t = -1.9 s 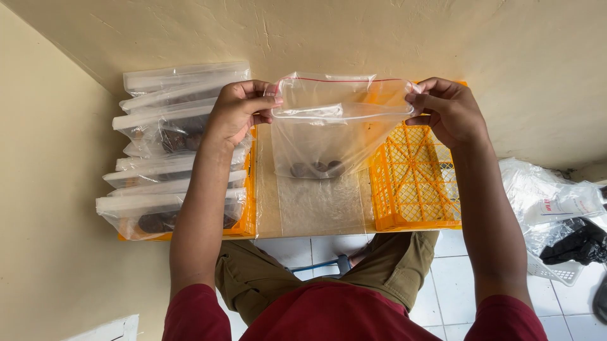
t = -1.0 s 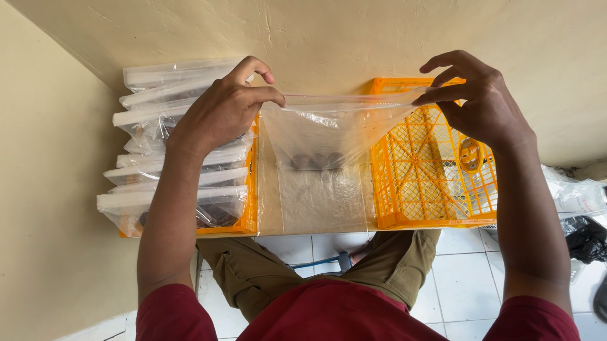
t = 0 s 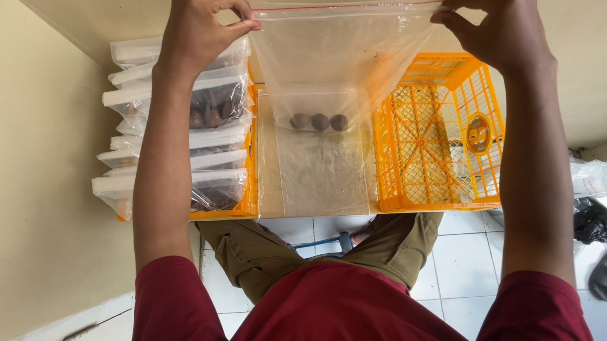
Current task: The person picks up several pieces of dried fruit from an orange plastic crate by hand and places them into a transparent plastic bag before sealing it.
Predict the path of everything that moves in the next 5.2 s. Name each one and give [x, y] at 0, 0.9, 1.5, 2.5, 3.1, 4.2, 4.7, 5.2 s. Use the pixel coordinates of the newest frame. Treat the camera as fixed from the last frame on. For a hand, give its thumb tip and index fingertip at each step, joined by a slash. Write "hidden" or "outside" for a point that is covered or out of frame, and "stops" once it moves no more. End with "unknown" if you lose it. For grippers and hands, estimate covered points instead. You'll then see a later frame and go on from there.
clear zip bag containing three brown fruits: [330, 68] [318, 152] [320, 154] [318, 157] [319, 152] [318, 154] [319, 154] [316, 140]
left hand: [261, 24]/[247, 26] [268, 219]/[271, 222] [308, 218]/[301, 201] [315, 137]/[315, 120] [314, 151]/[317, 133] [314, 189]/[319, 172] [313, 187]/[321, 174] [320, 193]/[311, 181]

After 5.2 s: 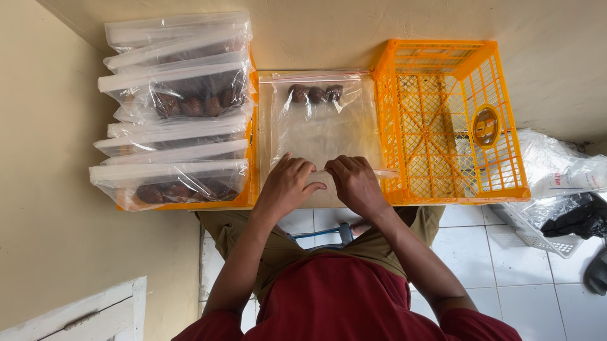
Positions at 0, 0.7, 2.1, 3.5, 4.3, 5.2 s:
clear zip bag containing three brown fruits: [321, 130] [328, 90] [322, 98] stops
left hand: [323, 184]/[314, 172] [310, 57]/[305, 57] [311, 69]/[311, 69] [312, 69]/[312, 73] [319, 72]/[317, 75] [317, 70]/[315, 74]
right hand: [329, 169]/[326, 171] [341, 72]/[347, 47] [321, 76]/[323, 71] [323, 75]/[324, 72] stops

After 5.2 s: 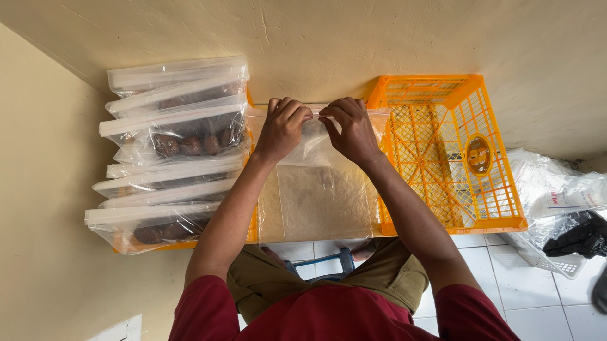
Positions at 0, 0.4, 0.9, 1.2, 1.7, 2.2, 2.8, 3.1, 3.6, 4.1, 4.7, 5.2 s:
left hand: [312, 113]/[310, 116] [318, 114]/[315, 117] [322, 116]/[318, 117] [323, 116]/[319, 117] [325, 115]/[321, 117] [326, 114]/[323, 115] [334, 116]/[332, 112] [333, 113]/[330, 114] [338, 114]/[334, 117] stops
right hand: [322, 117]/[322, 116] [327, 116]/[328, 116] [333, 117]/[332, 117] [334, 119]/[335, 117] [337, 120]/[338, 119] [343, 118]/[343, 116] [342, 119]/[342, 117] [344, 117]/[344, 116] [343, 117]/[343, 118] [341, 119]/[343, 117] [344, 116]/[345, 113] [342, 114]/[341, 115]

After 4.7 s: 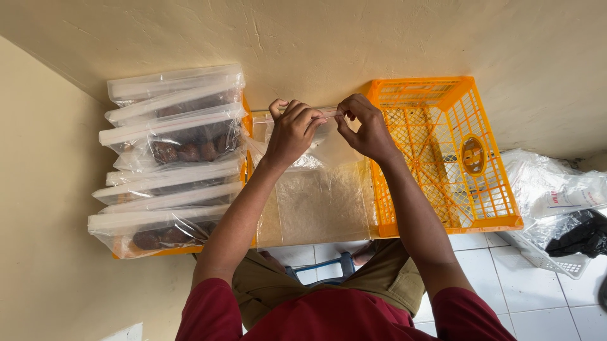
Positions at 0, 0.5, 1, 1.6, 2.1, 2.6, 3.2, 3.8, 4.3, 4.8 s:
right hand: [336, 119]/[337, 116] [334, 117]/[333, 118] [331, 118]/[330, 117] [329, 115]/[329, 116] [332, 113]/[333, 115] [331, 116]/[329, 116] [330, 116]/[330, 118] [327, 121]/[325, 119] [322, 122]/[320, 121] [322, 120]/[321, 122]

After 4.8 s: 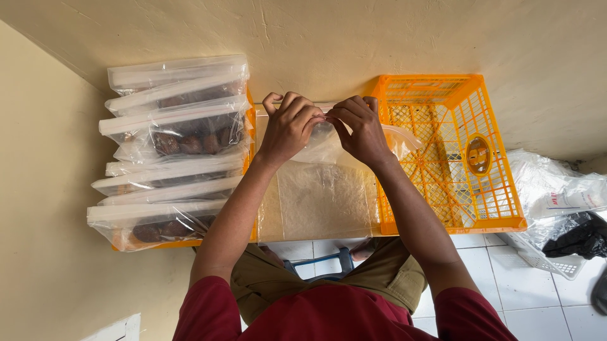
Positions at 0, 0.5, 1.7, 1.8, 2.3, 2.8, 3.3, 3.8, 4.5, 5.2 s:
clear zip bag containing three brown fruits: [324, 139] [326, 139] [329, 107] [328, 98] [333, 126] [325, 141] [324, 145] [323, 154] stops
left hand: [324, 115]/[318, 114] [324, 116]/[319, 107] [255, 80]/[252, 76] [252, 65]/[245, 57] [265, 90]/[266, 78] [258, 101]/[260, 98] [259, 109]/[262, 110] [262, 146]/[264, 133] [262, 132]/[271, 132] [260, 136]/[269, 124]
right hand: [328, 116]/[328, 118] [335, 113]/[331, 115] [423, 88]/[424, 80] [428, 71]/[442, 61] [435, 81]/[428, 67] [417, 107]/[419, 98] [425, 110]/[423, 110] [413, 140]/[413, 122] [416, 132]/[409, 122] [406, 136]/[400, 126]

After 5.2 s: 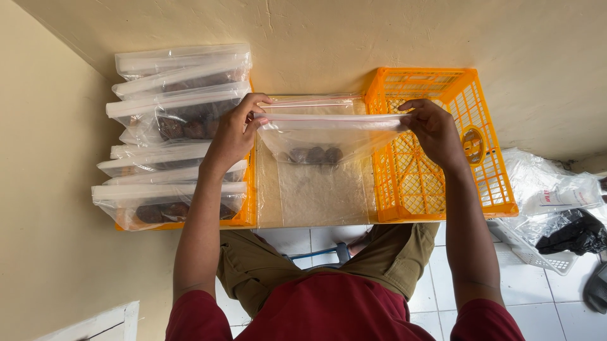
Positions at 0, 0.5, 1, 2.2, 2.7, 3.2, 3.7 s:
clear zip bag containing three brown fruits: [324, 138] [322, 142] [322, 144] [319, 150] stops
left hand: [264, 119]/[273, 106] [273, 140]/[274, 131] [267, 130]/[279, 117] [284, 151]/[288, 138] [271, 150]/[285, 140] [299, 148]/[298, 138] [299, 147]/[299, 142]
right hand: [403, 121]/[397, 112] [391, 138]/[391, 122] [394, 131]/[388, 124] [373, 149]/[372, 136] [378, 139]/[366, 132] [363, 153]/[361, 136] [365, 144]/[363, 135]

